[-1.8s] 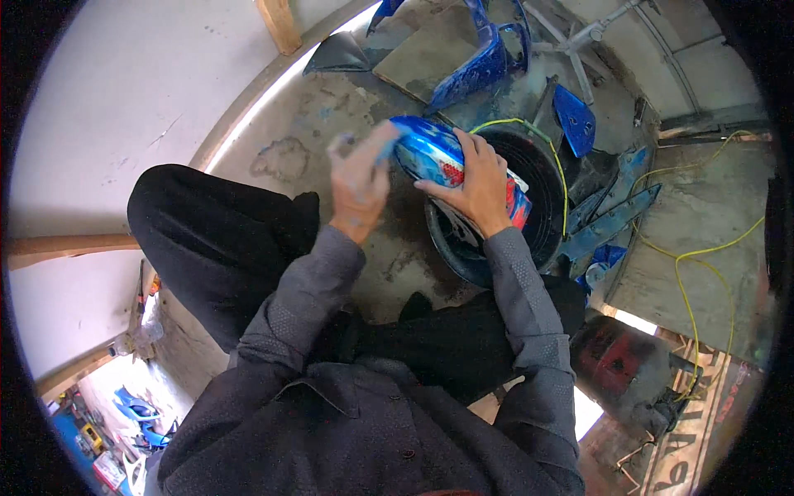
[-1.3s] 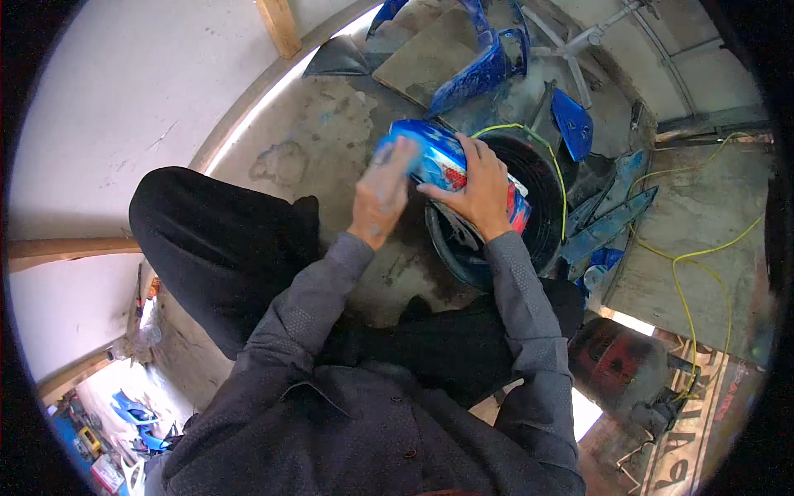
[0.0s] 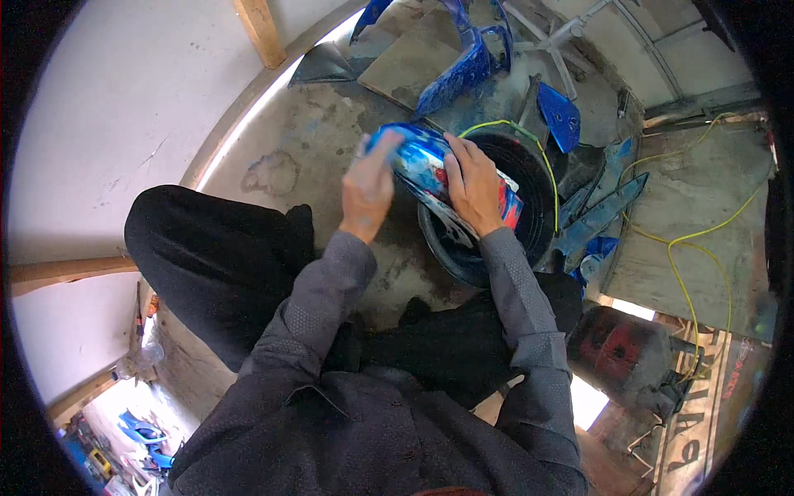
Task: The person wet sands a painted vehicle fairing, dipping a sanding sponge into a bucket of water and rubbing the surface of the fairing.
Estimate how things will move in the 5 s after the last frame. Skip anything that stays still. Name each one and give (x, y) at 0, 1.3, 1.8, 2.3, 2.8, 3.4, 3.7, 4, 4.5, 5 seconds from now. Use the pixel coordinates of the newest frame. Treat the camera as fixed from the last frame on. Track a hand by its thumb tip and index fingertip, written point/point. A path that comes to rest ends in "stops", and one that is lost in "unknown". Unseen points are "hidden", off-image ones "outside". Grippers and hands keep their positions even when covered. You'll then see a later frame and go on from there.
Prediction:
blue, red and white painted fairing: (444, 177) (445, 179) (455, 180) (461, 179) (471, 177) (452, 182) (435, 176) (440, 176) (453, 188) (469, 181)
blue and maroon sanding sponge: (377, 141) (390, 154) (391, 134) (387, 138) (410, 114) (363, 120) (362, 108) (381, 111) (368, 129) (400, 131)
left hand: (387, 158)/(401, 133) (406, 157)/(419, 136) (395, 133)/(397, 120) (391, 133)/(395, 122) (413, 110)/(416, 98) (368, 113)/(368, 110) (361, 103)/(362, 97) (388, 107)/(383, 98) (392, 135)/(381, 119) (409, 135)/(416, 120)
right hand: (448, 155)/(451, 133) (453, 157)/(455, 136) (525, 191)/(521, 204) (521, 187)/(523, 192) (470, 248)/(465, 260) (511, 228)/(507, 235) (512, 200)/(507, 212) (520, 191)/(497, 205) (538, 178)/(506, 193) (553, 171)/(540, 172)

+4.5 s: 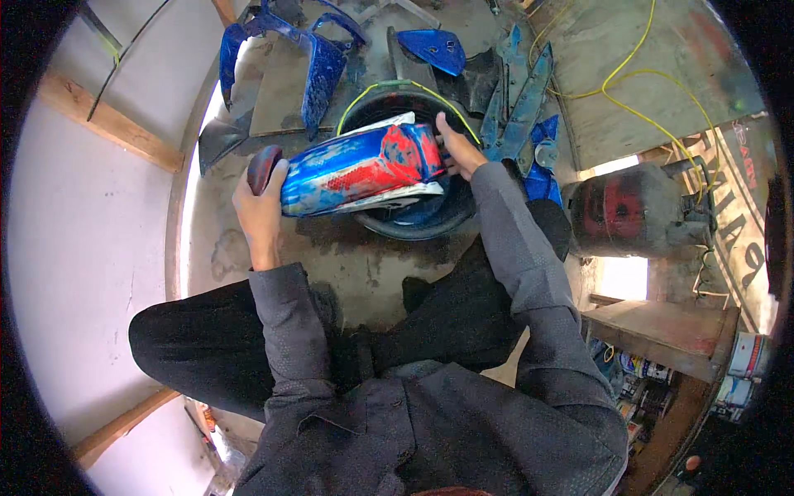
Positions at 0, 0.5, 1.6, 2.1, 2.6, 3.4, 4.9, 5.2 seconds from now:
blue, red and white painted fairing: (365, 167) (376, 153) (371, 141) (365, 155) (368, 155) (367, 156) (360, 146) (358, 148)
blue and maroon sanding sponge: (263, 167) (291, 151) (299, 137) (287, 135) (286, 125) (283, 125) (333, 160) (318, 154)
left hand: (281, 160)/(269, 153) (297, 150)/(300, 135) (297, 137)/(304, 123) (298, 140)/(300, 126) (297, 126)/(299, 113) (280, 126)/(290, 119) (330, 164)/(336, 142) (303, 163)/(306, 137)
right hand: (436, 110)/(423, 141) (444, 95)/(440, 104) (377, 184)/(382, 197) (401, 136)/(406, 153) (339, 101)/(336, 129) (285, 167)/(288, 138) (348, 165)/(368, 110) (347, 172)/(364, 112)

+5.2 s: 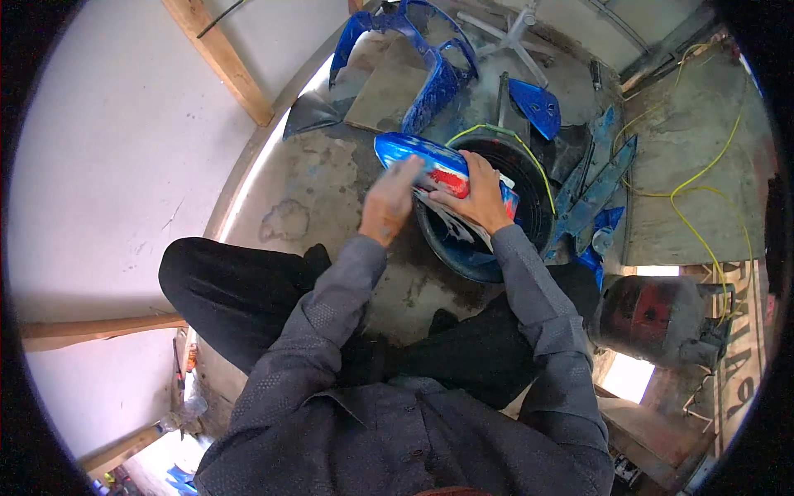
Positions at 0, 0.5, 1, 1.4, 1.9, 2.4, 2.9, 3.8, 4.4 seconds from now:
blue and maroon sanding sponge: (413, 170) (415, 175) (397, 171) (416, 177) (391, 169) (375, 161) (391, 164) (381, 161) (394, 178)
left hand: (396, 172)/(408, 150) (403, 180)/(418, 161) (394, 181)/(403, 158) (399, 179)/(413, 161) (391, 175)/(401, 156) (376, 167)/(381, 143) (389, 168)/(399, 150) (392, 172)/(399, 154) (395, 180)/(401, 160)

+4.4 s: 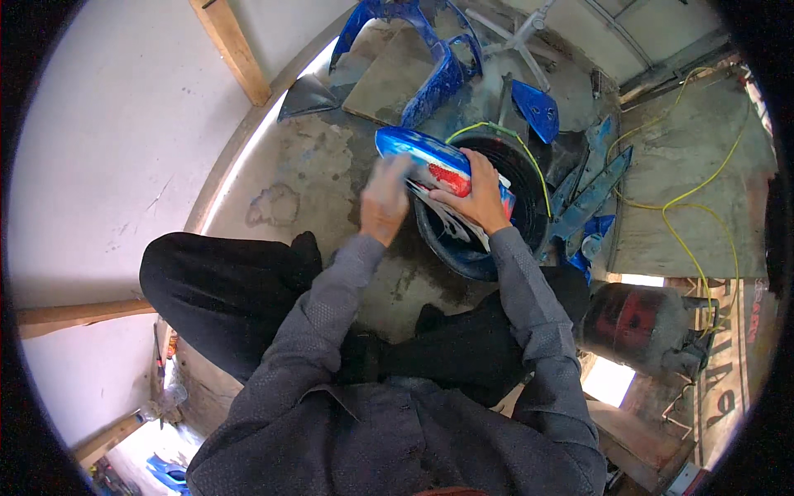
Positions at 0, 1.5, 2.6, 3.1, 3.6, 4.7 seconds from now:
blue and maroon sanding sponge: (397, 169) (356, 156) (388, 164) (387, 156) (347, 144) (376, 144)
left hand: (397, 171)/(406, 151) (364, 140)/(356, 136) (392, 166)/(399, 145) (380, 156)/(373, 142) (361, 136)/(350, 127) (375, 161)/(394, 144)

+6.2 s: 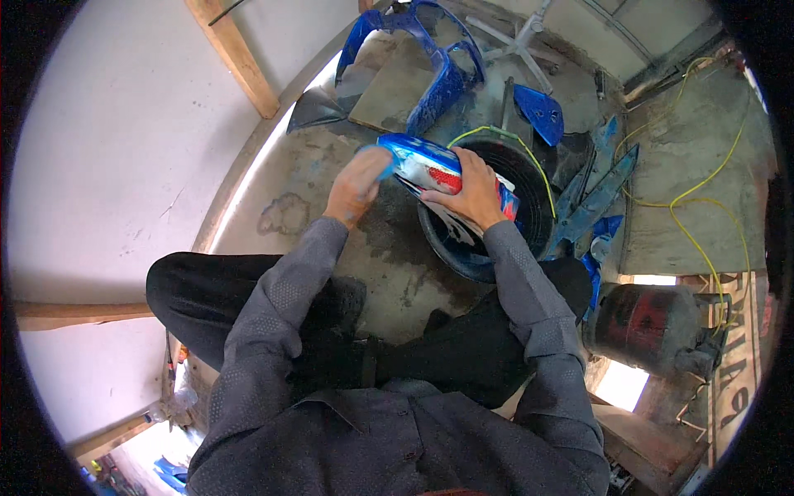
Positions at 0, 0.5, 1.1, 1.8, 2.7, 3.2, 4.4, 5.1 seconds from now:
blue and maroon sanding sponge: (383, 162) (390, 157) (405, 162) (429, 171) (380, 148) (419, 167) (400, 158) (386, 153)
left hand: (373, 173)/(390, 153) (391, 170)/(407, 153) (402, 164)/(414, 147) (422, 173)/(436, 157) (383, 152)/(388, 136) (417, 172)/(424, 153) (399, 163)/(406, 143) (388, 161)/(392, 137)

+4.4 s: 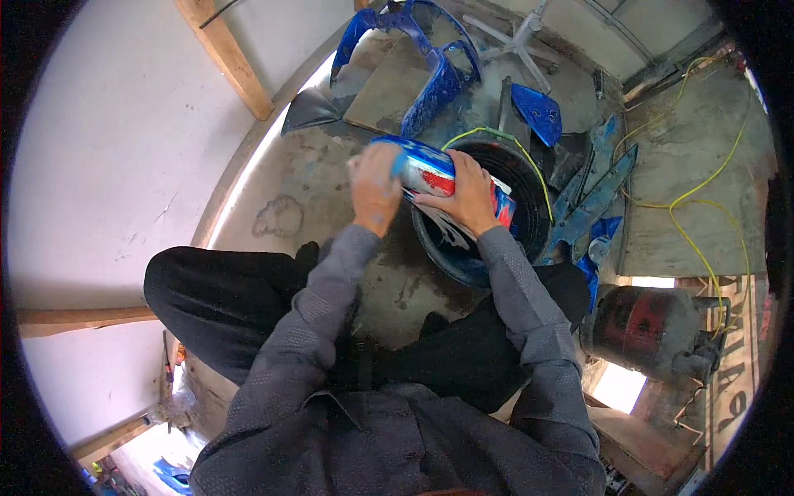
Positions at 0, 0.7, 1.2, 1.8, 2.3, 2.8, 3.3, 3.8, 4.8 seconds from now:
blue and maroon sanding sponge: (396, 162) (382, 157) (396, 162) (420, 180) (378, 159) (412, 170) (433, 185) (378, 157) (377, 162)
left hand: (395, 167)/(402, 147) (384, 165)/(389, 141) (402, 169)/(405, 147) (415, 185)/(425, 163) (382, 166)/(384, 142) (409, 179)/(416, 155) (426, 189)/(436, 169) (385, 167)/(391, 146) (378, 158)/(380, 142)

